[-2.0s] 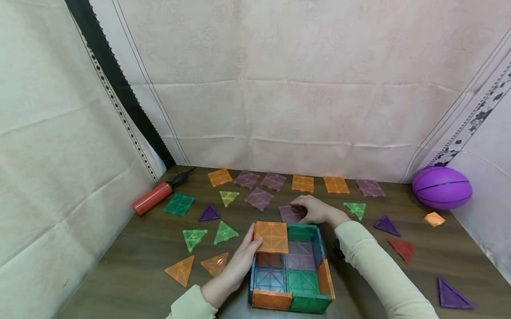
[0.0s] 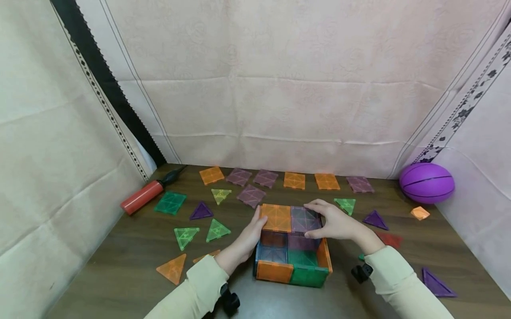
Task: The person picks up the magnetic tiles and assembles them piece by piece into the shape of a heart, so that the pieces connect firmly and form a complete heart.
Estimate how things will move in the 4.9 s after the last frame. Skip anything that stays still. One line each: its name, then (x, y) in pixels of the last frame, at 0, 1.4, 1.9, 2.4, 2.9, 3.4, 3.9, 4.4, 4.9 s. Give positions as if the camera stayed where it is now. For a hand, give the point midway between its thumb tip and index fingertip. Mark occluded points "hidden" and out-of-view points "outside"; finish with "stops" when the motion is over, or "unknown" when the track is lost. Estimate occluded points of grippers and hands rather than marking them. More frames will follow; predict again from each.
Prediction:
mauve square tile: (251, 196) (255, 195) (251, 197) (250, 196) (274, 197) (312, 243) stops
left hand: (261, 211) (252, 196) (248, 194) (246, 196) (268, 199) (305, 241) (306, 242) (306, 241) (302, 245)
right hand: (302, 219) (312, 212) (313, 211) (313, 212) (314, 212) (317, 208) (317, 209) unknown

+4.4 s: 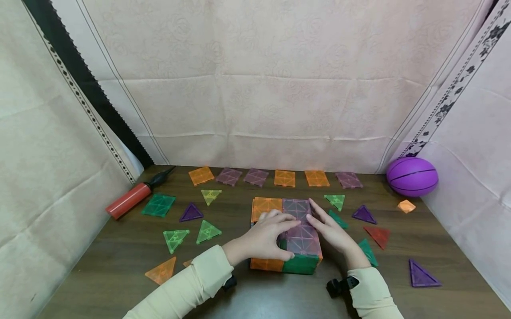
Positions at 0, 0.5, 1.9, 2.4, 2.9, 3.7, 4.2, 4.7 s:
dark green square tile: (159, 206) (159, 206) (161, 203) (161, 204) (173, 196) (248, 217) (266, 232) (269, 237)
left hand: (297, 239) (294, 242) (167, 196) (159, 201) (172, 195) (247, 218) (266, 234) (269, 237)

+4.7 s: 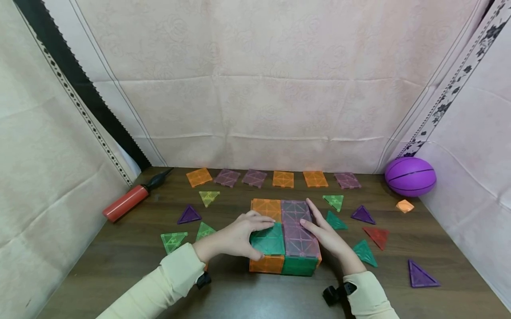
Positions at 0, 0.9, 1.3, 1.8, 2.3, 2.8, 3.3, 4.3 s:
multicolored magnetic tile box: (283, 238) (284, 238) (283, 237) (280, 232) (275, 218) (274, 210) stops
mauve square tile: (295, 213) (296, 212) (294, 211) (292, 207) (287, 196) (285, 189) stops
mauve square tile: (300, 241) (301, 240) (299, 239) (296, 233) (290, 219) (288, 211) stops
dark green square tile: (267, 239) (268, 239) (266, 238) (263, 232) (260, 218) (260, 210) stops
left hand: (268, 239) (257, 235) (258, 235) unknown

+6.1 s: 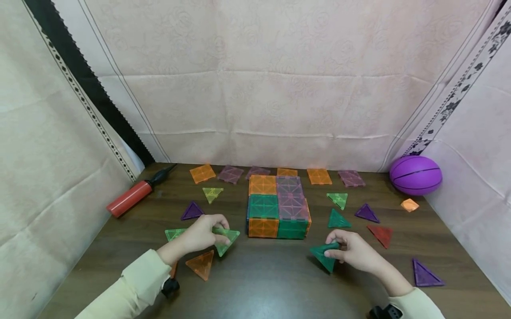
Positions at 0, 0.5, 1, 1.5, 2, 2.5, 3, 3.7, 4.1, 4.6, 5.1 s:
light green triangle tile: (225, 239) (250, 252) (265, 254) (268, 255) (267, 262) (265, 259) (263, 257) stops
dark green triangle tile: (326, 256) (298, 249) (290, 251) (284, 251) (281, 254) (279, 251) (276, 249) stops
left hand: (228, 237) (251, 249) (264, 253) (268, 251) (274, 255) (269, 252) (266, 250) (263, 249) stops
right hand: (324, 249) (299, 245) (290, 248) (286, 248) (282, 251) (301, 241) (367, 245) (409, 259) (411, 264) (412, 266) (410, 262)

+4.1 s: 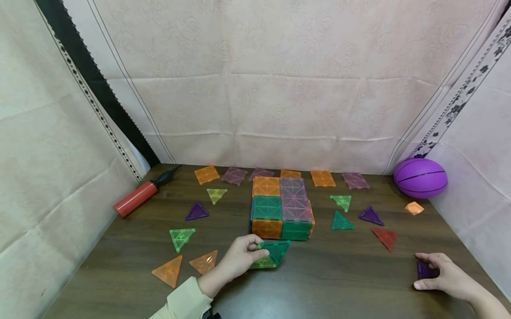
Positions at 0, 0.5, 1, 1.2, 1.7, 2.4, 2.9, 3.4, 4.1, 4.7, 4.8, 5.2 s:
light green triangle tile: (263, 258) (263, 258) (263, 258) (263, 258) (263, 258) (270, 256) (276, 258) (280, 262) (282, 264) (285, 254) stops
dark green triangle tile: (276, 249) (276, 250) (276, 249) (276, 250) (275, 248) (283, 248) (289, 253) (293, 257) (295, 260) (300, 251) stops
dark purple triangle tile: (426, 273) (426, 276) (425, 272) (423, 274) (405, 265) (316, 258) (305, 260) (306, 265) (306, 267) (311, 256) stops
left hand: (266, 250) (265, 251) (265, 252) (265, 252) (266, 250) (273, 249) (279, 255) (283, 259) (285, 262) (282, 253) stops
right hand: (415, 267) (416, 269) (414, 265) (414, 263) (401, 253) (314, 250) (301, 254) (301, 259) (302, 264) (308, 254) stops

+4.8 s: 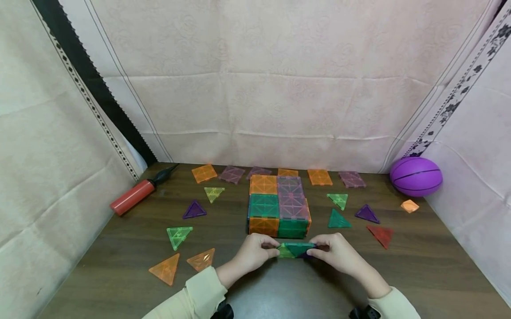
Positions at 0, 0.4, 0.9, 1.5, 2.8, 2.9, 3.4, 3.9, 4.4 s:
orange triangle tile: (203, 261) (203, 261) (203, 261) (203, 261) (207, 259) (208, 258) (213, 256) (227, 244) (249, 250)
red triangle tile: (382, 235) (382, 235) (382, 235) (382, 235) (384, 239) (383, 241) (374, 236) (338, 237) (295, 254)
left hand: (279, 250) (279, 250) (249, 247) (210, 251) (212, 257) (212, 256) (216, 253) (229, 242) (250, 246)
right hand: (305, 252) (307, 250) (347, 235) (382, 231) (381, 238) (381, 239) (371, 232) (334, 234) (292, 254)

